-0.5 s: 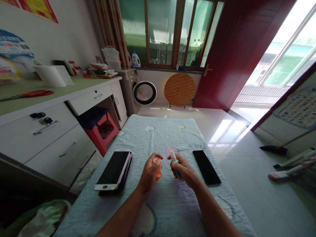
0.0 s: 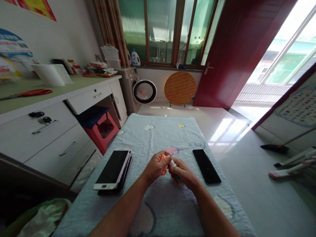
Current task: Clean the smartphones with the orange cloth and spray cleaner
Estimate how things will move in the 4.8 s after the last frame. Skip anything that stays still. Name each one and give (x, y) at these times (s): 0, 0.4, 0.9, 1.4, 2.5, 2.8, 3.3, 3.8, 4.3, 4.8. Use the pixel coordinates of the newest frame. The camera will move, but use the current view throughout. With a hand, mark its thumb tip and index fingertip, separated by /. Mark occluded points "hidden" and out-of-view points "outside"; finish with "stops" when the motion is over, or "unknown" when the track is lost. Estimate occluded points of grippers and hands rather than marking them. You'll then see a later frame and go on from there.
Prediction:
orange cloth: (164, 165) (160, 162) (164, 157) (161, 156) (160, 157) (159, 158) (155, 157) (157, 159) (155, 158) (157, 157)
small spray bottle: (175, 170) (175, 170) (181, 166) (172, 166) (172, 163) (173, 163) (173, 163) (171, 163) stops
left hand: (173, 157)/(171, 160) (169, 151)/(167, 155) (170, 150)/(166, 144) (162, 159)/(162, 150) (162, 158)/(162, 149) (161, 159)/(162, 152) (158, 153)/(157, 153) (158, 153)/(157, 151) (161, 157)/(156, 153) (157, 152)/(157, 149)
right hand: (170, 169)/(169, 170) (171, 171)/(167, 166) (179, 162)/(176, 145) (170, 168)/(166, 153) (171, 165)/(167, 151) (171, 166)/(168, 153) (171, 165)/(168, 150) (170, 167)/(166, 154) stops

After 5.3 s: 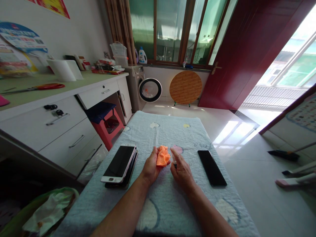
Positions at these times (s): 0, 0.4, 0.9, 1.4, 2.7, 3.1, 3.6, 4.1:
small spray bottle: (175, 161) (175, 161) (175, 161) (176, 163) (175, 161) (176, 161) (191, 142) (190, 139)
left hand: (155, 147)/(165, 148) (156, 147)/(164, 148) (166, 154)/(164, 149) (162, 149)/(163, 147) (158, 149)/(163, 146) (158, 148)/(164, 146) (162, 152)/(162, 149) (153, 148)/(157, 147)
right hand: (174, 164)/(170, 150) (174, 164)/(171, 150) (174, 165)/(170, 149) (174, 165)/(172, 149) (174, 163)/(171, 148) (175, 164)/(171, 150) (189, 144)/(192, 133) (187, 139)/(192, 132)

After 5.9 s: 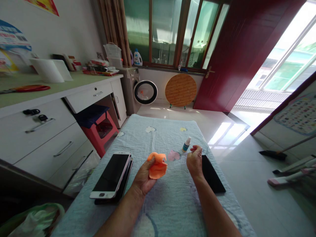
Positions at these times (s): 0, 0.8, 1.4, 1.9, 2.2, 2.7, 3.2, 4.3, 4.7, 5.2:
small spray bottle: (186, 145) (186, 145) (184, 151) (168, 166) (169, 167) (172, 165) (175, 163) (186, 147) (190, 142) (187, 144)
left hand: (157, 158)/(157, 156) (155, 155)/(160, 153) (154, 154)/(162, 154) (151, 153)/(162, 152) (150, 152)/(163, 150) (152, 152)/(162, 149) (153, 154)/(163, 151) (158, 157)/(156, 152) (152, 153)/(157, 156) (159, 160)/(157, 156)
right hand: (191, 151)/(192, 146) (186, 147)/(195, 139) (183, 156)/(185, 138) (167, 171)/(165, 154) (168, 171)/(163, 155) (171, 166)/(170, 152) (174, 165)/(173, 151) unknown

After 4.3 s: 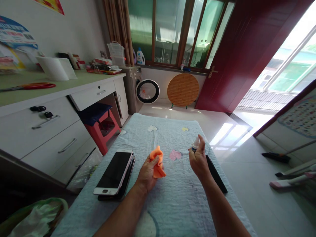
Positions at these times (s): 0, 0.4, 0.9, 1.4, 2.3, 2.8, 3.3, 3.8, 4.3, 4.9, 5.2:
orange cloth: (158, 163) (157, 168) (158, 165) (158, 165) (157, 165) (158, 166) (161, 166) (163, 165) (172, 167) (178, 167) (177, 168)
left hand: (160, 156)/(158, 151) (154, 152)/(160, 155) (161, 158)/(160, 155) (161, 158)/(160, 155) (160, 157)/(159, 156) (160, 157)/(159, 156) (159, 156)/(161, 155) (163, 159)/(164, 153) (167, 164)/(164, 156) (121, 176)/(112, 160) (125, 175)/(115, 158)

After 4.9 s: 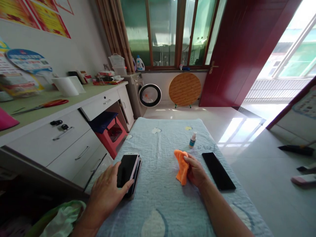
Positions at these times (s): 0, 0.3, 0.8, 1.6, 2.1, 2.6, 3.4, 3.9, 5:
orange cloth: (182, 166) (181, 166) (182, 166) (187, 162) (182, 160) (171, 157) (169, 181) (163, 169) (169, 171)
white smartphone: (126, 171) (127, 170) (128, 168) (168, 171) (168, 175) stops
left hand: (129, 177)/(121, 162) (132, 175)/(122, 160) (132, 172)/(125, 156) (172, 183)/(165, 162) (162, 193)/(163, 169) (162, 193)/(161, 169) (162, 190)/(161, 169) (164, 191)/(159, 166) (162, 193)/(161, 170)
right hand: (184, 157)/(180, 154) (185, 158)/(180, 153) (185, 156)/(181, 153) (190, 153)/(187, 151) (184, 156)/(180, 159) (171, 169)/(168, 168) (165, 219)/(160, 194) (160, 193)/(157, 174) (171, 199)/(170, 174)

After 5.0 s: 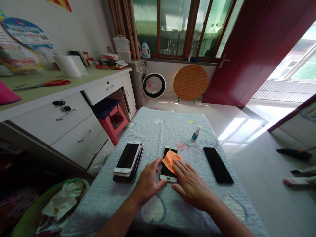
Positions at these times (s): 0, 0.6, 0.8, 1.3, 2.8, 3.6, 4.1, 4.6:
orange cloth: (171, 161) (166, 167) (165, 152) (167, 169) (166, 173) (165, 173) (173, 177) (177, 160)
left hand: (162, 180)/(163, 159) (163, 179)/(163, 158) (164, 180)/(163, 158) (162, 177)/(161, 156) (159, 179)/(163, 169) (158, 179)/(163, 169) (161, 179)/(164, 166) (163, 181)/(163, 166)
right hand: (171, 186)/(171, 164) (168, 191)/(165, 168) (166, 167)/(165, 154) (163, 198)/(159, 175) (167, 201)/(160, 177) (168, 198)/(160, 177) (183, 187)/(175, 186) (177, 164)/(173, 162)

